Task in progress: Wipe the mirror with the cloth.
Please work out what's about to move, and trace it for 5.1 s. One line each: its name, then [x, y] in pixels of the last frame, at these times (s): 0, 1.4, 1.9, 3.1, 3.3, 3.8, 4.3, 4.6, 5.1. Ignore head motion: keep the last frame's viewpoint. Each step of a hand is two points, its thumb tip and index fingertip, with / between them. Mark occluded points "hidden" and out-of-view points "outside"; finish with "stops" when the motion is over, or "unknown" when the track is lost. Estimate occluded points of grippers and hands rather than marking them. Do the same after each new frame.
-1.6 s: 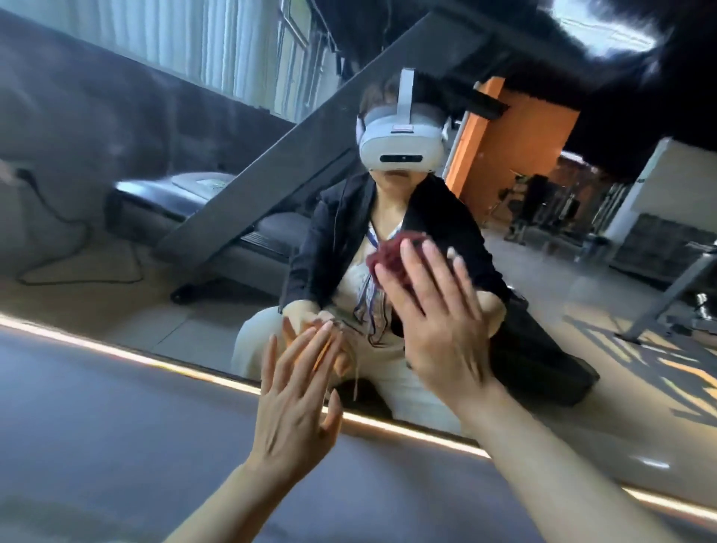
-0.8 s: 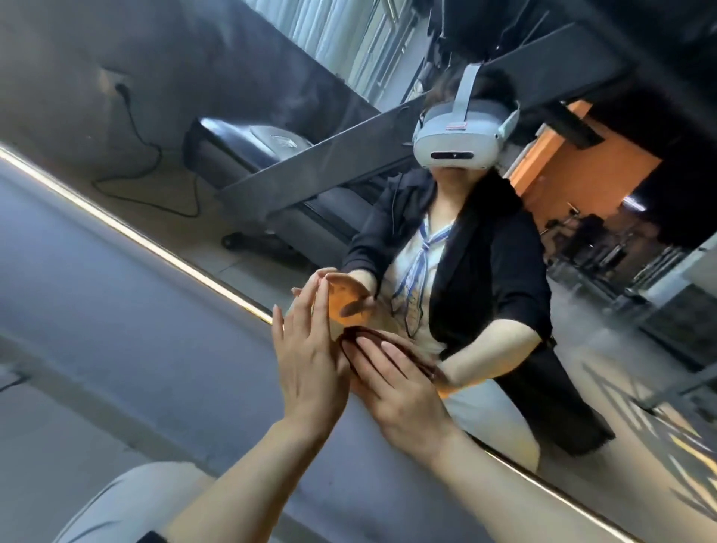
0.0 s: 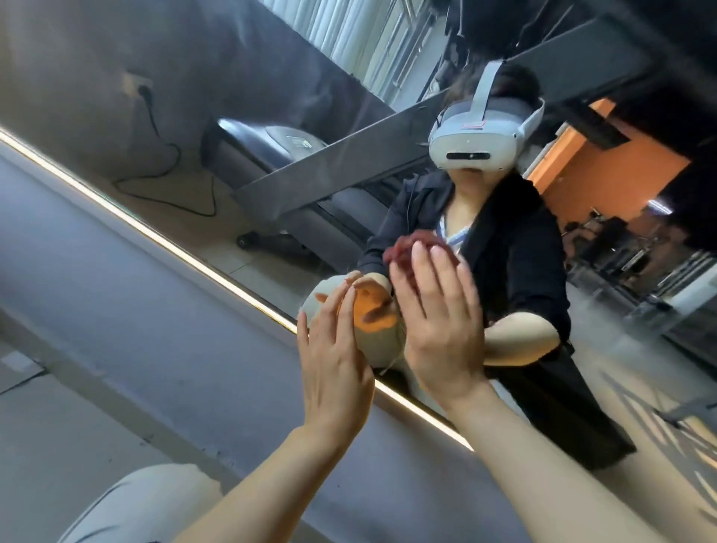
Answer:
dark red cloth: [420, 257] [416, 13] outside [600, 187] [513, 277] [503, 231] [547, 152] [357, 293] [568, 349]
left hand: [356, 337]/[352, 284] [354, 146]/[342, 87] [524, 136]/[515, 50] [469, 268]/[450, 197] [486, 283]/[495, 214] [419, 292]/[413, 241] [349, 362]/[354, 288] [338, 328]/[325, 280] [465, 405]/[476, 342]
right hand: [412, 288]/[403, 254] [432, 54]/[408, 17] outside [603, 230]/[596, 181] [520, 319]/[492, 282] [496, 270]/[485, 229] [527, 196]/[535, 149] [349, 328]/[339, 288] [568, 378]/[549, 338]

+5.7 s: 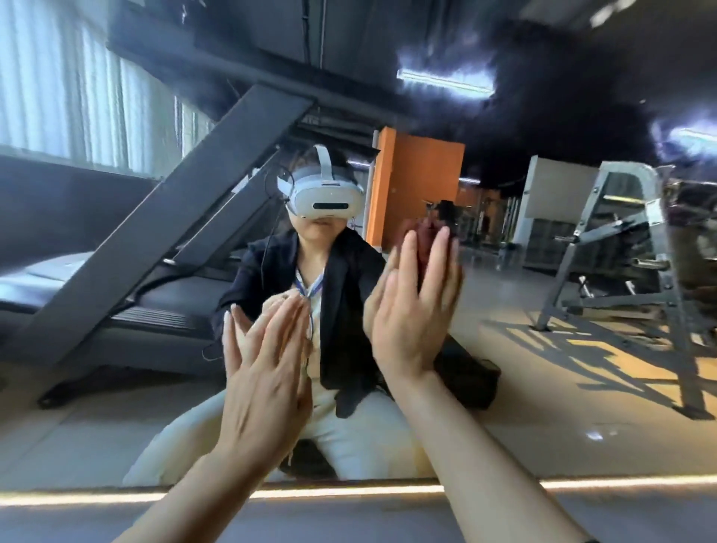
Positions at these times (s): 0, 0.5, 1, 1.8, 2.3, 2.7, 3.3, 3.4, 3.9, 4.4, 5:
dark red cloth: [426, 242] [472, 86] [416, 114] outside outside [584, 10] [575, 35] [474, 12] [671, 115] [705, 118] [623, 163]
left hand: [299, 357]/[299, 302] [301, 220]/[301, 162] [213, 207]/[199, 136] [117, 95]/[98, 9] [335, 106]/[347, 32] [454, 160]/[465, 93] [417, 195]/[419, 129] [405, 205]/[396, 142] [546, 241]/[555, 191] [595, 243]/[587, 190] [590, 252]/[589, 199]
right hand: [400, 263]/[411, 233] [454, 115]/[462, 81] [408, 152]/[412, 112] outside outside [562, 53]/[581, 1] [538, 68]/[562, 36] [455, 53]/[468, 8] [659, 142]/[664, 111] [702, 137]/[695, 109] [608, 194]/[622, 156]

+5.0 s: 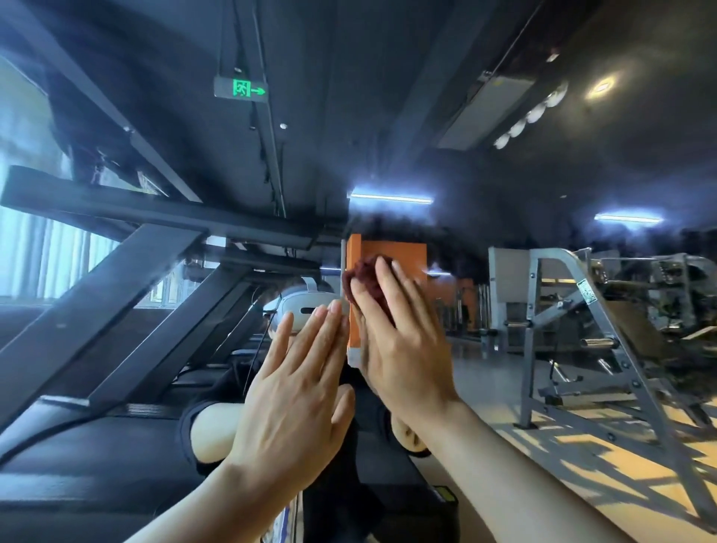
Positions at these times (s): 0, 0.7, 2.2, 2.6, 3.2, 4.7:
dark red cloth: [371, 281] [446, 193] [487, 365] [501, 318] [266, 410] [47, 308]
left hand: [347, 385]/[341, 322] [239, 257]/[226, 202] [408, 490]/[404, 401] [422, 508]/[411, 413] [243, 470]/[198, 405] [3, 516]/outside
right hand: [371, 313]/[362, 275] [423, 208]/[443, 191] [481, 395]/[479, 356] [491, 345]/[493, 309] [286, 440]/[258, 404] [79, 341]/[45, 307]

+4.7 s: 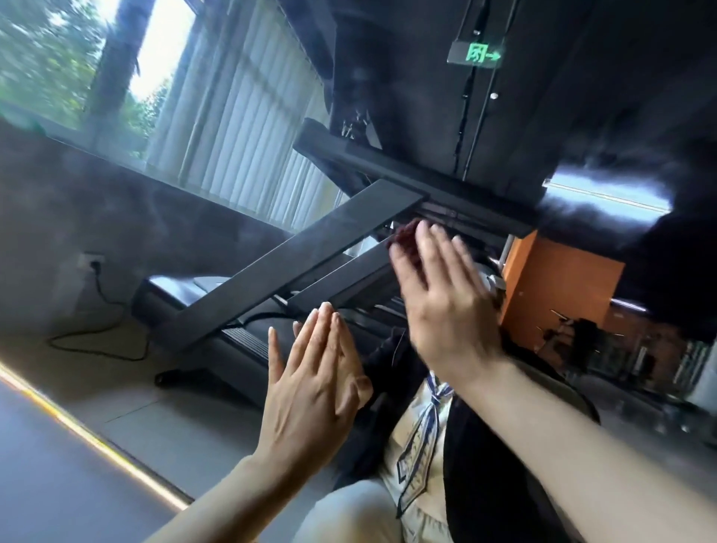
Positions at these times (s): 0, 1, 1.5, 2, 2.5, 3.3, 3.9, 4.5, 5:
dark red cloth: [412, 243] [532, 436] outside outside outside outside outside outside outside
left hand: [354, 379]/[335, 316] outside outside outside outside outside outside outside outside
right hand: [429, 276]/[408, 241] [517, 470]/[522, 424] outside outside outside outside outside outside outside

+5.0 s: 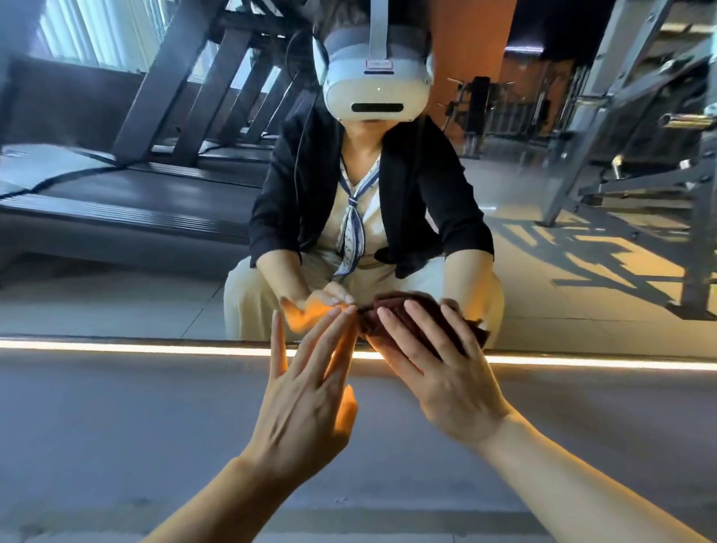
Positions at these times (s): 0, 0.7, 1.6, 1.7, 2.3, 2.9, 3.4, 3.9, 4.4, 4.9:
dark red cloth: [403, 319] [450, 240] [403, 38] outside outside outside hidden outside outside outside
left hand: [341, 395]/[350, 310] [359, 365]/[353, 284] [327, 172]/[330, 56] [328, 130]/[328, 12] outside outside outside outside outside outside
right hand: [413, 349]/[378, 321] [461, 282]/[436, 235] [418, 81]/[381, 29] outside outside outside outside outside outside outside

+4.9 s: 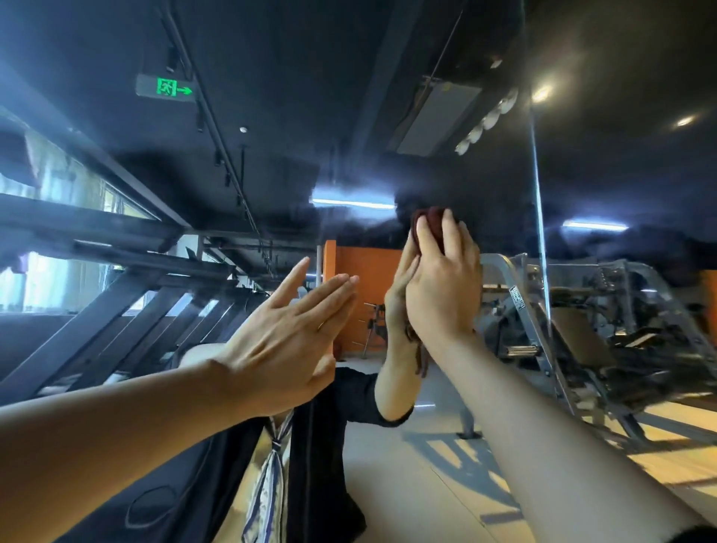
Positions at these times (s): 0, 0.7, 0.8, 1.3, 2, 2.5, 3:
dark red cloth: [434, 227] [419, 350] [416, 417] outside outside outside outside
left hand: [331, 351]/[347, 289] [346, 481]/[358, 394] [353, 533]/[360, 436] outside outside outside outside
right hand: [428, 251]/[425, 225] [419, 388]/[411, 347] [419, 455]/[409, 411] outside outside outside outside

